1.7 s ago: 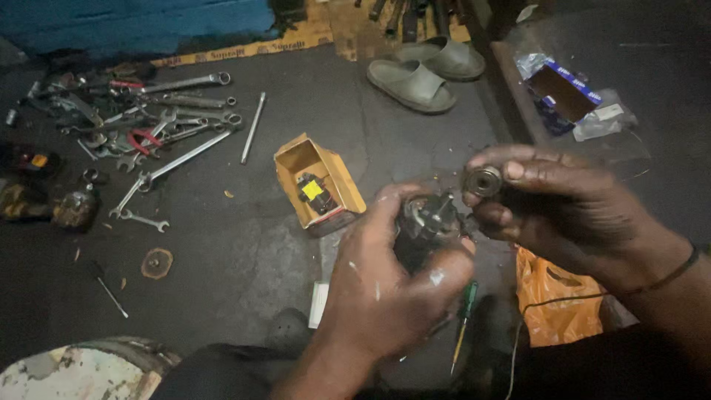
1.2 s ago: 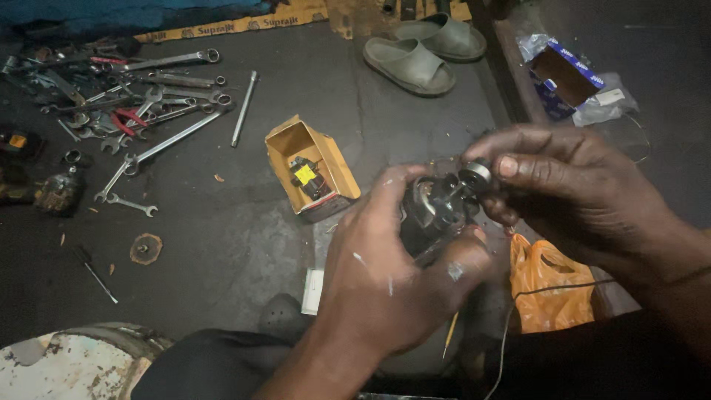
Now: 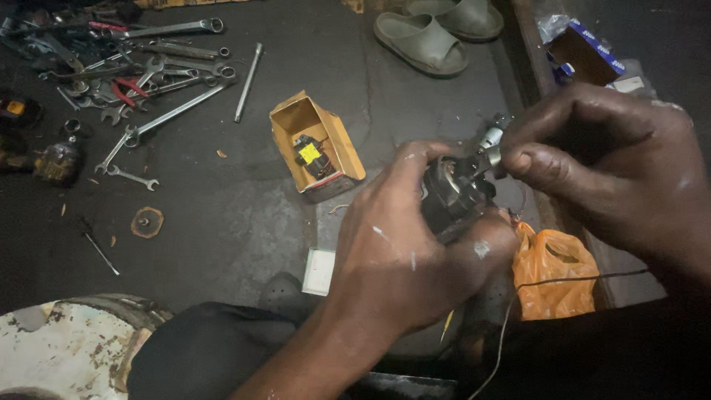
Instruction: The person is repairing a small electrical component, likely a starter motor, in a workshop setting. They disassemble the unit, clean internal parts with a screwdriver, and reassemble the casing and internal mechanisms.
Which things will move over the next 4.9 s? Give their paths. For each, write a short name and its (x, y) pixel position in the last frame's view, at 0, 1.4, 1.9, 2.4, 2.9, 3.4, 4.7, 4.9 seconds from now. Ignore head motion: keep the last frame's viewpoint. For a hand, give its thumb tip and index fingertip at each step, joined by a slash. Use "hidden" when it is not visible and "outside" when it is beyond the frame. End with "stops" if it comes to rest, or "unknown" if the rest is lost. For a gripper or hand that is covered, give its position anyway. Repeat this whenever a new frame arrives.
left hand: (500, 226)/(456, 160) (498, 219)/(445, 164) (502, 223)/(451, 157) (512, 222)/(454, 157) (512, 221)/(455, 163) (498, 223)/(449, 158) (489, 224)/(441, 163) (498, 221)/(444, 163)
right hand: (517, 158)/(518, 150) (495, 158)/(509, 156) (505, 144)/(505, 161) (512, 129)/(496, 166) (515, 129)/(504, 166) (519, 137)/(507, 162) (527, 164)/(501, 155) (523, 168)/(503, 161)

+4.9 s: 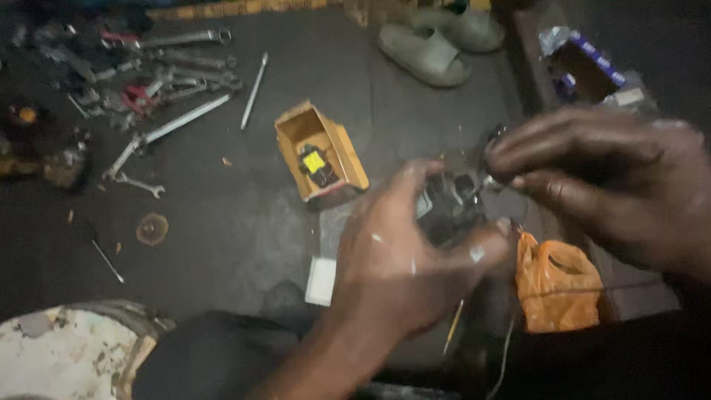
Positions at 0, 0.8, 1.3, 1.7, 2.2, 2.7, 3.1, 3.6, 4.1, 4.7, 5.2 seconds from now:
black electric motor with red wire: (448, 209) (453, 209) (448, 210) (467, 237) (460, 245) (460, 236) (467, 237) (469, 235) (466, 232) stops
small steel ball bearing: (492, 181) (496, 180) (488, 185) (484, 187) (479, 190) (474, 193) (478, 195) (480, 192) (474, 192) (467, 192) (466, 191)
small black cap nut: hidden hidden hidden (496, 180) (480, 177) (486, 170) (487, 174) (489, 167) (486, 170) (478, 169) (477, 170)
left hand: (501, 233)/(447, 174) (504, 234)/(455, 173) (495, 238)/(449, 181) (475, 181)/(474, 207) (466, 183)/(476, 198) (438, 158)/(475, 187) (445, 153)/(452, 221) (449, 152)/(466, 219) (442, 150)/(447, 231) (438, 149)/(450, 219) (435, 146)/(439, 227)
right hand: (526, 180)/(506, 173) (528, 186)/(511, 168) (517, 196)/(503, 171) (525, 192)/(509, 149) (499, 208)/(484, 155) (523, 187)/(501, 156) (515, 182)/(501, 166) (514, 178)/(501, 161) (505, 183)/(499, 163) (496, 185)/(493, 162) (499, 186)/(497, 164)

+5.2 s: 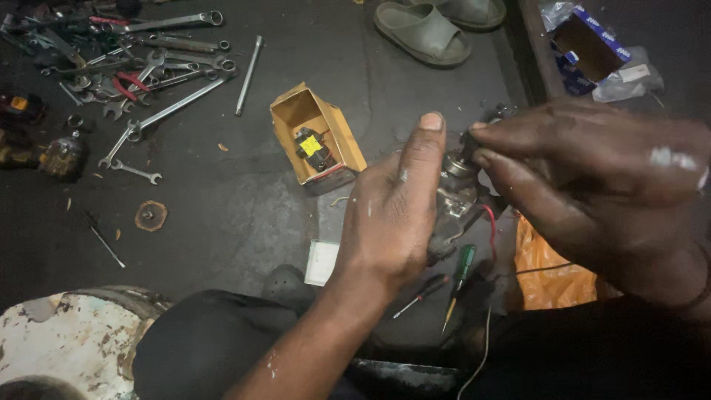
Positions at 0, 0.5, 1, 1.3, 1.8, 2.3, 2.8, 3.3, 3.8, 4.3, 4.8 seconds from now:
black electric motor with red wire: (455, 211) (459, 216) (455, 215) (445, 214) (444, 211) (446, 210) (445, 212) (457, 212) (446, 217) (447, 223) (443, 232)
small black cap nut: (470, 144) (487, 150) (483, 148) (471, 139) (471, 136) (465, 136) (465, 138) (482, 141) (472, 143) (474, 145) (467, 147)
left hand: (427, 120)/(432, 205) (434, 120)/(475, 140) (427, 128)/(468, 174) (413, 120)/(446, 168) (415, 118)/(436, 143) (420, 121)/(438, 149) (417, 128)/(437, 164) (429, 116)/(453, 154) (417, 118)/(458, 171) (417, 123)/(461, 171) (413, 123)/(468, 151)
right hand: (493, 161)/(491, 138) (487, 188)/(464, 153) (502, 163)/(483, 135) (501, 140)/(492, 131) (482, 138)/(483, 126) (515, 120)/(497, 102) (496, 141)/(490, 123) (516, 146)/(493, 109) (491, 178)/(470, 146) (489, 179)/(466, 148) (483, 181)/(458, 157)

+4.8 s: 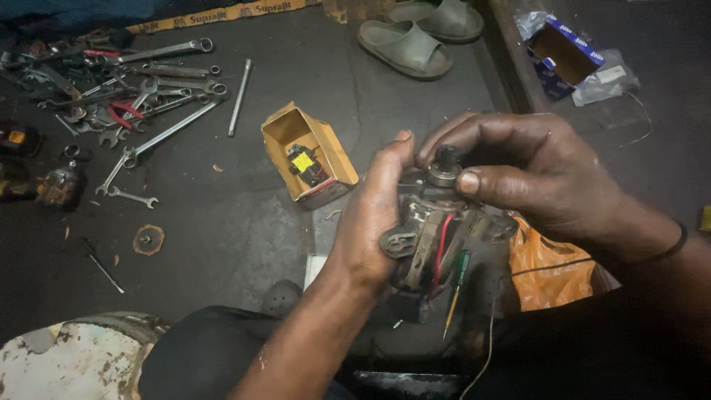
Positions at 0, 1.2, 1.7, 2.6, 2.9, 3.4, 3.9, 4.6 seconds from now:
black electric motor with red wire: (430, 239) (429, 241) (434, 249) (434, 246) (428, 246) (427, 243) (413, 223) (410, 227)
small steel ball bearing: (442, 174) (444, 177) (445, 184) (439, 179) (435, 179) (435, 181) (423, 177) (405, 172)
left hand: (394, 137)/(449, 160) (401, 143)/(450, 175) (429, 189)/(460, 202) (417, 178)/(444, 192) (409, 178)/(442, 192) (409, 177)/(433, 192) (407, 131)/(439, 171) (398, 136)/(423, 163)
right hand: (462, 188)/(438, 167) (467, 192)/(449, 175) (473, 199)/(451, 183) (468, 198)/(456, 164) (468, 199)/(451, 163) (470, 195)/(449, 157) (491, 142)/(480, 98) (462, 153)/(455, 129)

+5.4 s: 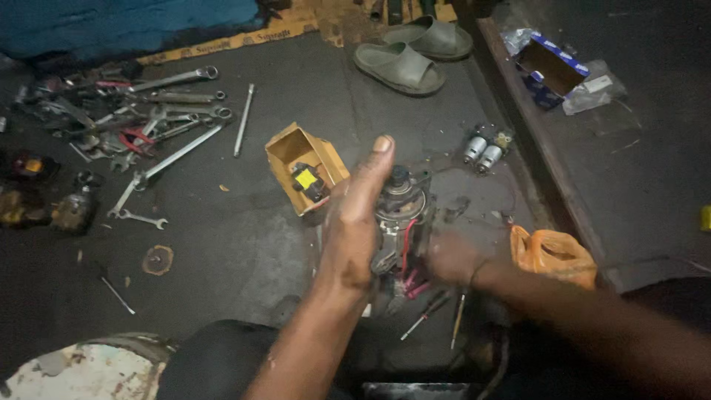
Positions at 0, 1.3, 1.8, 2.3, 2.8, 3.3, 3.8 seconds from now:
black electric motor with red wire: (400, 222) (392, 201) (381, 185) (381, 184) (379, 186) stops
small steel ball bearing: (398, 187) (387, 164) (380, 163) (382, 163) (381, 165) stops
small black cap nut: (399, 174) (387, 153) (379, 152) (384, 152) (384, 155) stops
screwdriver with red and black handle: (423, 317) (521, 89) (518, 133) (480, 169) (501, 153) (564, 112) (472, 169)
left hand: (374, 142)/(415, 173) (352, 124)/(382, 129) (339, 121)/(368, 172) (334, 121)/(379, 172) (327, 121)/(374, 169) (324, 120)/(374, 169) (322, 119)/(370, 161)
right hand: (422, 272)/(414, 259) (513, 148)/(518, 127) (524, 187)/(532, 131) (504, 213)/(501, 162) (514, 204)/(516, 154) (533, 190)/(546, 131) (500, 220)/(492, 168)

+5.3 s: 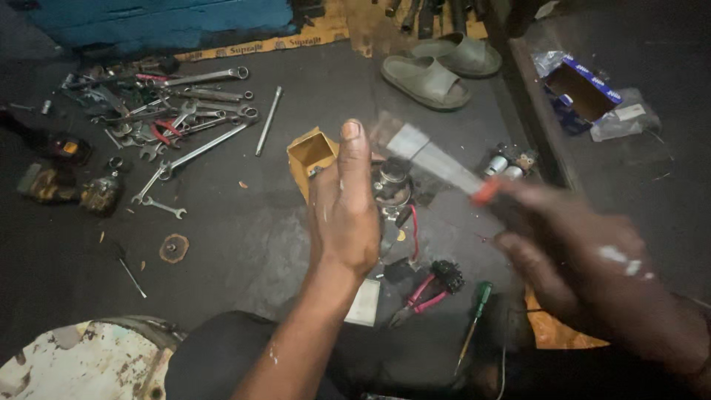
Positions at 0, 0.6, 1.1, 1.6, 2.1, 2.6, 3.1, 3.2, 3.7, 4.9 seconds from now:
screwdriver with red and black handle: (485, 191) (530, 165) (541, 167) (503, 180) (549, 157) (474, 199) (589, 137) (646, 125) (480, 197) (541, 168)
left hand: (344, 124)/(384, 183) (342, 130)/(385, 180) (337, 128)/(383, 175) (338, 131)/(387, 178) (344, 128)/(391, 179) (340, 126)/(385, 168) (339, 130)/(384, 183) (339, 128)/(381, 181) (338, 124)/(382, 178) (330, 132)/(380, 180)
right hand: (512, 246)/(510, 192) (540, 219)/(554, 158) (524, 233)/(537, 180) (531, 237)/(527, 185) (545, 215)/(555, 150) (516, 251)/(507, 197) (569, 204)/(568, 155) (568, 203)/(571, 158) (513, 244)/(501, 190) (548, 228)/(558, 176)

